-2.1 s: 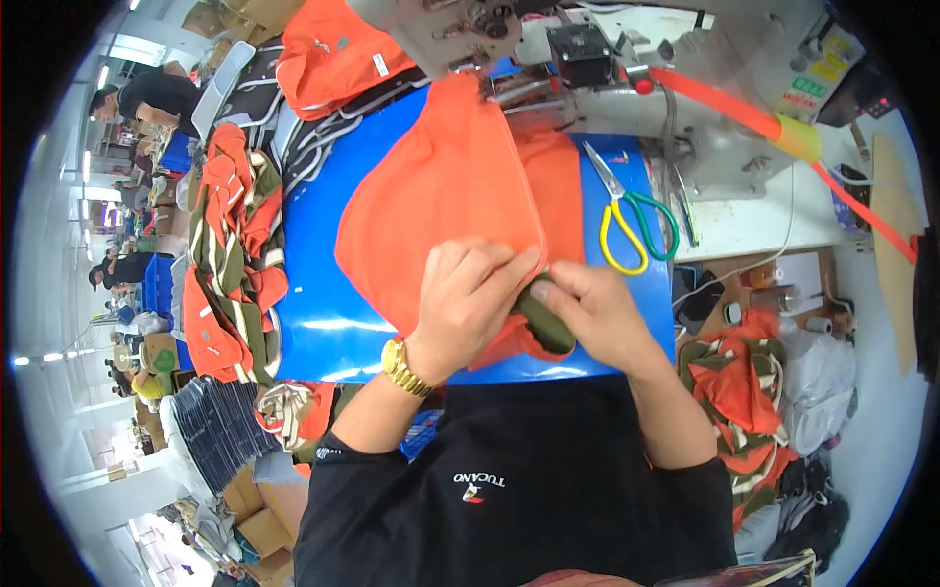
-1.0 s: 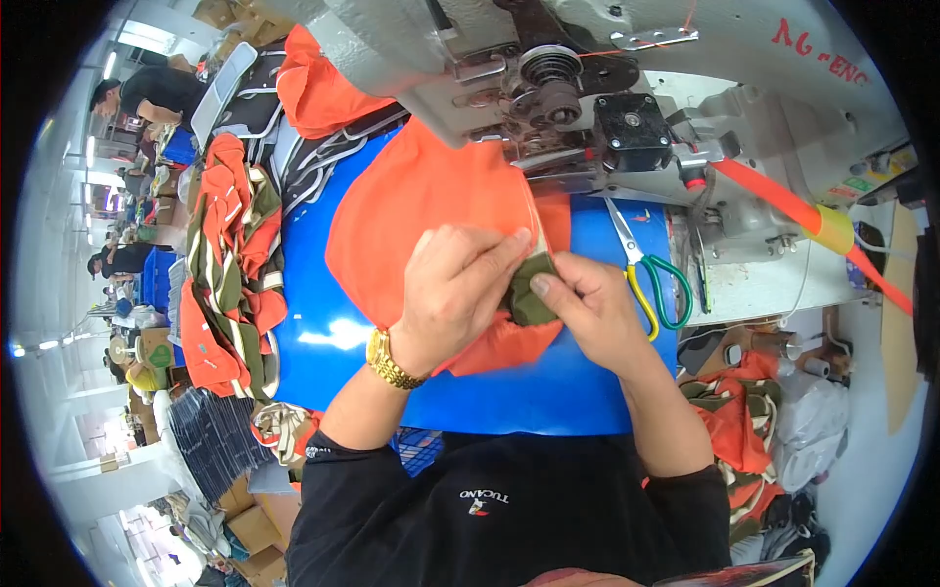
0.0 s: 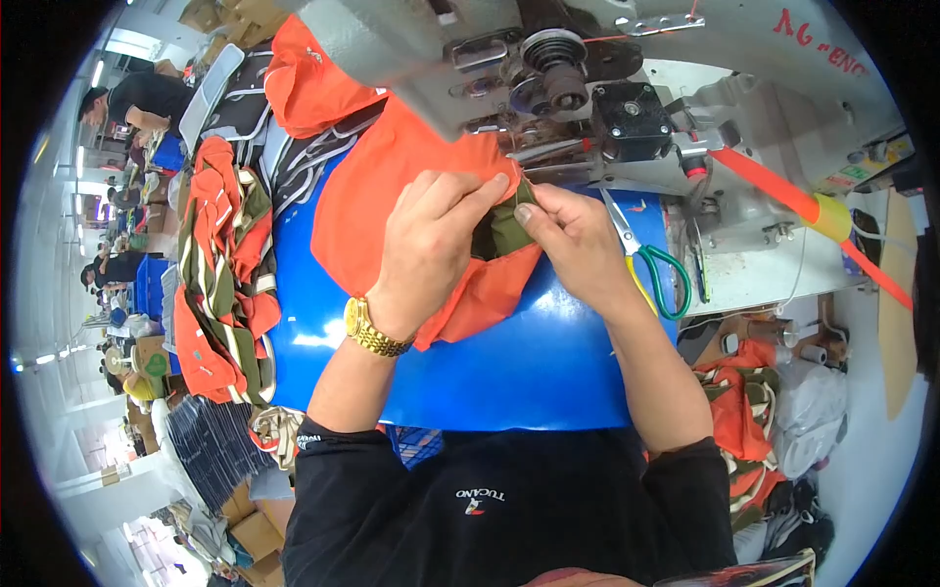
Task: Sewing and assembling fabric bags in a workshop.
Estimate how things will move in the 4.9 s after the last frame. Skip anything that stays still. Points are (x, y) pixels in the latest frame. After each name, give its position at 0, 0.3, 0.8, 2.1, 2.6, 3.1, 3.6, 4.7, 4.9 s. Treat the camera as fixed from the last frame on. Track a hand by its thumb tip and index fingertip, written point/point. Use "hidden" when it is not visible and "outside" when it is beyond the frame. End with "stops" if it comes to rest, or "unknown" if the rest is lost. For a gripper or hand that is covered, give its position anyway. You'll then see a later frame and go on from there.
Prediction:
orange inside-out fabric bag: (397, 213) (399, 214) (400, 209) (428, 241) (448, 289) (441, 276) (445, 286) (467, 295) (470, 295)
left hand: (475, 211)/(502, 179) (497, 206)/(512, 164) (475, 211)/(497, 179) (526, 321)/(504, 323) (552, 390)/(517, 396) (552, 328)/(528, 331) (537, 368)/(517, 376) (472, 119)/(475, 108) (480, 114)/(487, 97)
right hand: (523, 209)/(511, 199) (523, 212)/(509, 204) (514, 198)/(532, 209) (534, 236)/(525, 249) (534, 269)/(535, 273) (540, 284)/(532, 296) (529, 349)/(535, 341) (536, 312)/(568, 326) (538, 311)/(569, 327)

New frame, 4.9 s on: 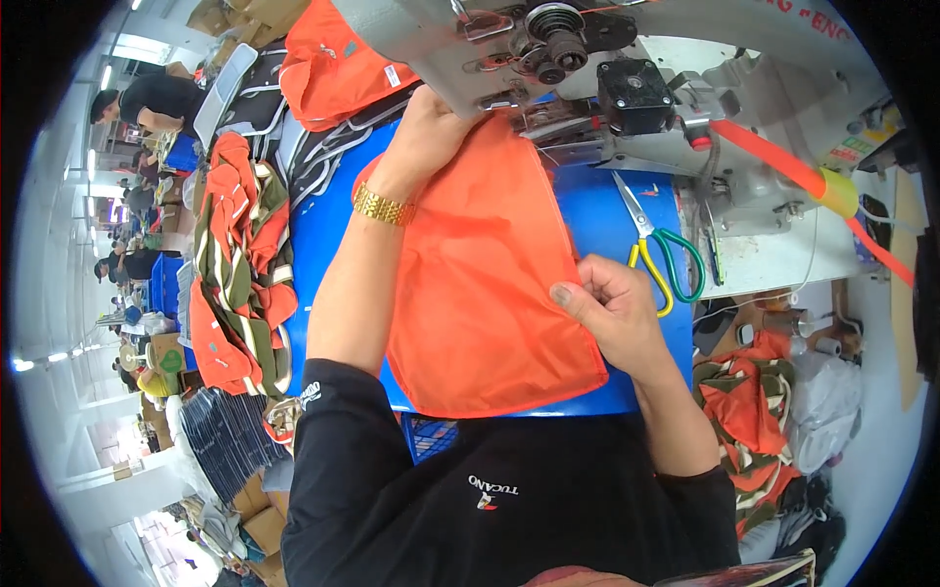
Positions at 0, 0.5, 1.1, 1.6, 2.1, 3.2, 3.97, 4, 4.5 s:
orange inside-out fabric bag: (485, 276) (479, 260) (487, 263) (486, 257) (481, 254) (452, 162) (446, 165) (449, 162) (440, 169)
left hand: (490, 101)/(497, 84) (470, 71)/(471, 58) (485, 105)/(505, 86) (494, 103)/(520, 84) (491, 89)/(514, 71) (564, 164)/(533, 121) (583, 160)/(533, 119) (583, 160)/(533, 119) (535, 178)/(527, 142)
right hand: (553, 291)/(584, 307) (551, 259)/(582, 280) (678, 158)/(659, 165) (561, 281)/(585, 298) (559, 252)/(559, 273) unknown

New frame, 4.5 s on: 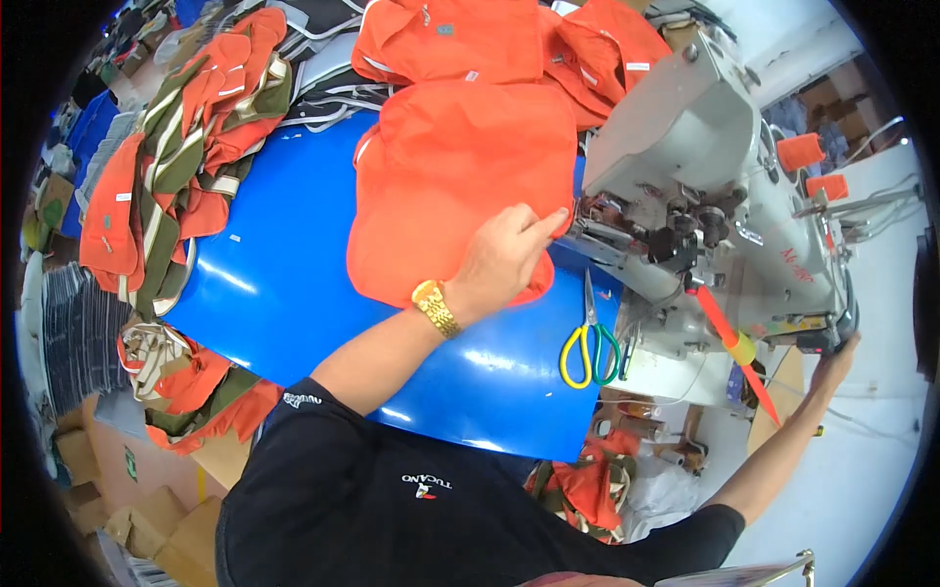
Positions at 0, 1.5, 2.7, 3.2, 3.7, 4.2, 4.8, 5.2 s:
orange inside-out fabric bag: (458, 183) hidden (459, 37) stops
olive bag body with orange lining and straps: hidden (309, 330) (410, 309) (419, 295) (421, 307) (411, 331) (419, 332) (444, 331)
left hand: (544, 241)/(559, 213) (211, 365)/(221, 360) (416, 213)/(412, 185) (397, 365)/(398, 355) (384, 345)/(386, 337) (321, 241)/(313, 221) (356, 260)/(367, 207) (427, 209)/(442, 213)
right hand: (861, 329)/(846, 317) (417, 369)/(419, 342) (531, 377)/(540, 355) (399, 408)/(416, 352) (540, 372)/(536, 356) (508, 411)/(505, 395) (526, 412)/(521, 396) (537, 409)/(532, 390)

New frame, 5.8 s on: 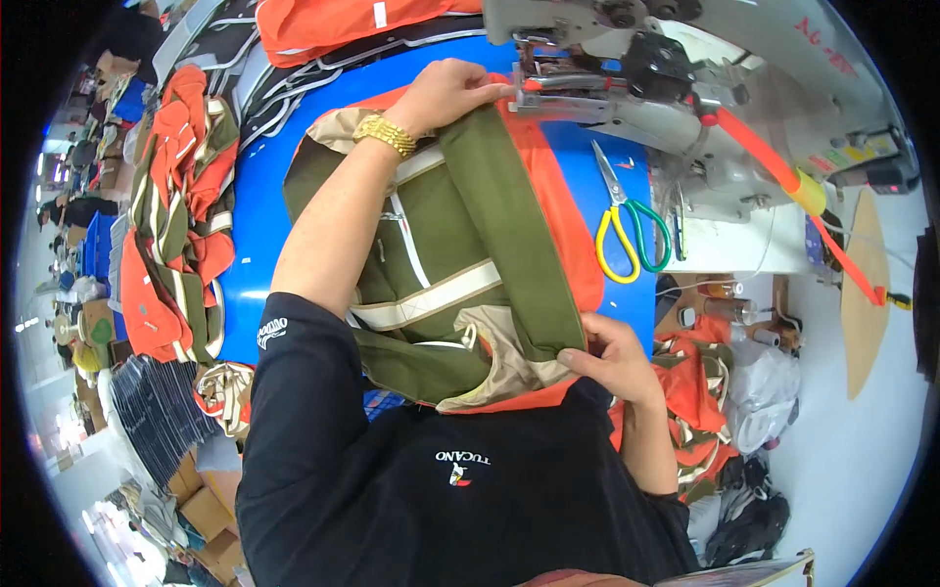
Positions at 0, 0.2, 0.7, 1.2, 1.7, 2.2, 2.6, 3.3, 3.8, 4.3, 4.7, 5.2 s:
olive bag body with orange lining and straps: (455, 249) (457, 248) (459, 238) (473, 236) (459, 236) (448, 238) (530, 197) (519, 207) (513, 198) (431, 125) (424, 111) (535, 200)
orange and olive bag panel with logo: (150, 305) (150, 305) (150, 305) (151, 290) (145, 246) (148, 170) (341, 328) (398, 291) (374, 317) (394, 314) (399, 321) (433, 309)
left hand: (500, 91)/(477, 94) (506, 91)/(491, 71) (203, 275)/(199, 274) (192, 277)/(180, 281) (129, 250)/(117, 242) (95, 125)/(88, 128) (424, 367)/(431, 349) (501, 192)/(496, 189) (465, 206)/(462, 202) (529, 209)/(515, 194) (518, 213)/(505, 197) (484, 210)/(465, 193)
right hand: (564, 356)/(556, 331) (583, 343)/(578, 304) (582, 325)/(577, 304) (586, 330)/(583, 311) (583, 328)/(577, 314) (571, 318)/(559, 297) (566, 318)/(551, 289) (577, 287)/(568, 245) (559, 266)/(556, 230) (547, 267)/(549, 217) (567, 277)/(556, 255) (514, 300)/(530, 297)

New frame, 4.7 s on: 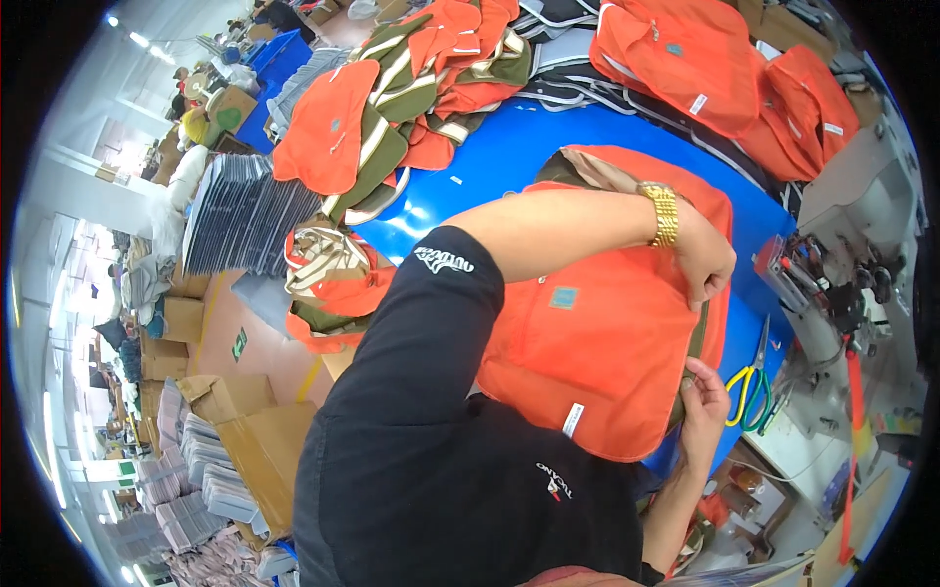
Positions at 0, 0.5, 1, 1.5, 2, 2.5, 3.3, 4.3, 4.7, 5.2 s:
olive bag body with orange lining and straps: (676, 191) (714, 313) (707, 316) (710, 319) (712, 317) (734, 314) (677, 175) (679, 176) (677, 174) (758, 298)
orange and olive bag panel with logo: (587, 326) (670, 339) (666, 341) (669, 342) (667, 339) (713, 329) (767, 325) (773, 331) (770, 333) (776, 326)
left hand: (693, 312)/(690, 295) (685, 295)/(679, 274) (680, 282)/(676, 262) (681, 274)/(674, 255) (682, 275)/(678, 251) (725, 250)/(725, 244) (763, 262)/(756, 244) (766, 263)/(756, 249) (766, 258)/(754, 247) (747, 241)/(749, 236)
right hand: (685, 381)/(689, 361) (653, 371)/(661, 377) (651, 375)/(657, 381) (656, 373)/(659, 389) (659, 373)/(664, 391) (698, 359)/(697, 357) (730, 365)/(730, 361) (727, 374)/(727, 368) (729, 373)/(728, 367) (745, 357)/(742, 351)

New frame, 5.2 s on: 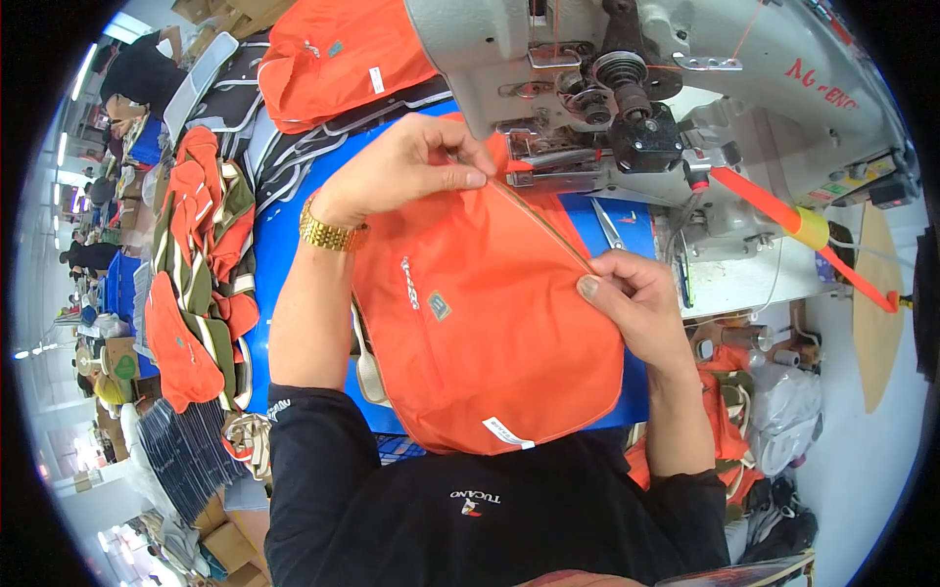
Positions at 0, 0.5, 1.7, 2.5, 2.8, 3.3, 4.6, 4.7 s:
olive bag body with orange lining and straps: (546, 217) (552, 218) (369, 335) (384, 136) (526, 290) (532, 328) (525, 333) (520, 329)
orange and olive bag panel with logo: (492, 316) (483, 298) (482, 277) (463, 245) (447, 220) (471, 251) (450, 226) (445, 224)
left hand: (484, 179)/(487, 168) (490, 147)/(497, 130) (490, 119)/(506, 84) (530, 380)/(531, 356) (488, 342)/(466, 303) (553, 387)/(567, 372) (507, 273)/(531, 241) (507, 262)/(528, 230)
right hand: (583, 283)/(577, 278) (569, 271)/(563, 266) (561, 257)/(553, 243) (553, 211)/(538, 195) (568, 294)/(551, 276) (534, 320)/(520, 300) (528, 277)/(512, 242) (527, 269)/(510, 234)

